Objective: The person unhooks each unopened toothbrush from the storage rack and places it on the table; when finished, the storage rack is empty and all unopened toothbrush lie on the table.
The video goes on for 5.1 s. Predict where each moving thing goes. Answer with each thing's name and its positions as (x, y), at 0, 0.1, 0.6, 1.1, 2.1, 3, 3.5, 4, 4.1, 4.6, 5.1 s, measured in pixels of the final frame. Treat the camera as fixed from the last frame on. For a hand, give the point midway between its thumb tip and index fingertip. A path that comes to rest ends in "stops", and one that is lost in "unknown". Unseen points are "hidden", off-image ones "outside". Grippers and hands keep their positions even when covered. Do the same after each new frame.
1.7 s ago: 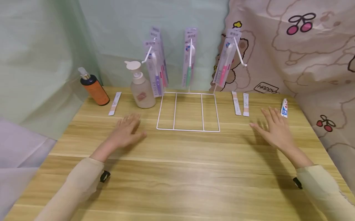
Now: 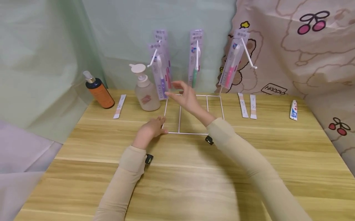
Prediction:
packaged purple toothbrush: (159, 72) (159, 72) (159, 72) (168, 72) (171, 83) (166, 99) (182, 133) (183, 173) (184, 177) (173, 180) (166, 180)
right hand: (163, 87) (160, 85) (153, 88) (166, 94) (179, 105) (175, 127) (186, 158) (185, 191) (183, 193) (168, 197) (159, 202)

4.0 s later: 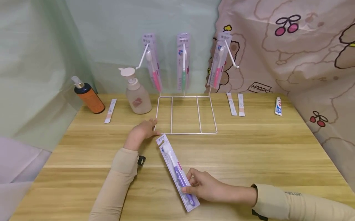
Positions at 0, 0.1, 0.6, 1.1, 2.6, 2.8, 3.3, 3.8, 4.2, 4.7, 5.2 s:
packaged purple toothbrush: (176, 172) (177, 175) (167, 180) (159, 180) (155, 181) stops
packaged pink toothbrush: (153, 66) (153, 66) (153, 66) (153, 66) (153, 66) (153, 66) (148, 62) (148, 62) (150, 64) (153, 70) (157, 79)
right hand: (178, 189) (177, 190) (162, 196) (153, 201) (165, 99) (159, 89) (149, 79) (147, 79) (151, 81) (161, 89) (164, 98)

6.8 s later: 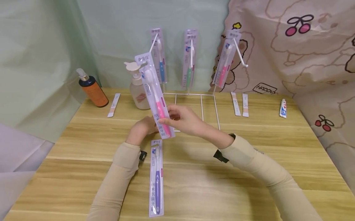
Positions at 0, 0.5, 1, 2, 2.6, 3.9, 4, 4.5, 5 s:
packaged pink toothbrush: (155, 96) (161, 109) (181, 152) (181, 177) (174, 176) stops
right hand: (154, 120) (159, 136) (176, 171) (175, 188) (171, 188) (174, 189) (174, 188) (175, 140) (171, 97)

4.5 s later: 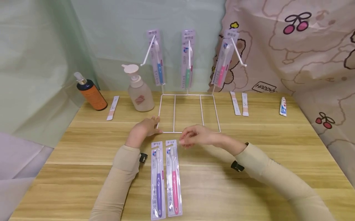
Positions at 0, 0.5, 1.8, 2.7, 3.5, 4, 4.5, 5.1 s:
packaged blue toothbrush: (157, 58) (157, 58) (158, 58) (161, 61) (161, 76) (162, 87) (158, 94) (153, 100)
right hand: (175, 142) (170, 98) (155, 70) (161, 81) (164, 98) (166, 107) (161, 117) (155, 127)

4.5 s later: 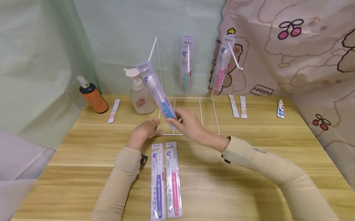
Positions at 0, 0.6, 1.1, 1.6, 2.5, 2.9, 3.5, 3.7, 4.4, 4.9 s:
packaged blue toothbrush: (158, 96) (155, 102) (157, 104) (162, 114) (200, 162) (199, 175) (191, 178) (190, 179) stops
right hand: (161, 119) (155, 128) (158, 130) (164, 142) (197, 173) (195, 184) (190, 189) (189, 188) (190, 186) (193, 161)

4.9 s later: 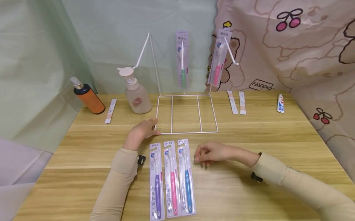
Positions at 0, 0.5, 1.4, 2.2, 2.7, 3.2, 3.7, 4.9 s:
packaged green toothbrush: (183, 63) (183, 63) (183, 63) (182, 63) (182, 70) (183, 79) (182, 89) (181, 102)
right hand: (190, 160) (193, 115) (179, 80) (174, 81) (174, 88) (175, 99) (174, 112) (175, 129)

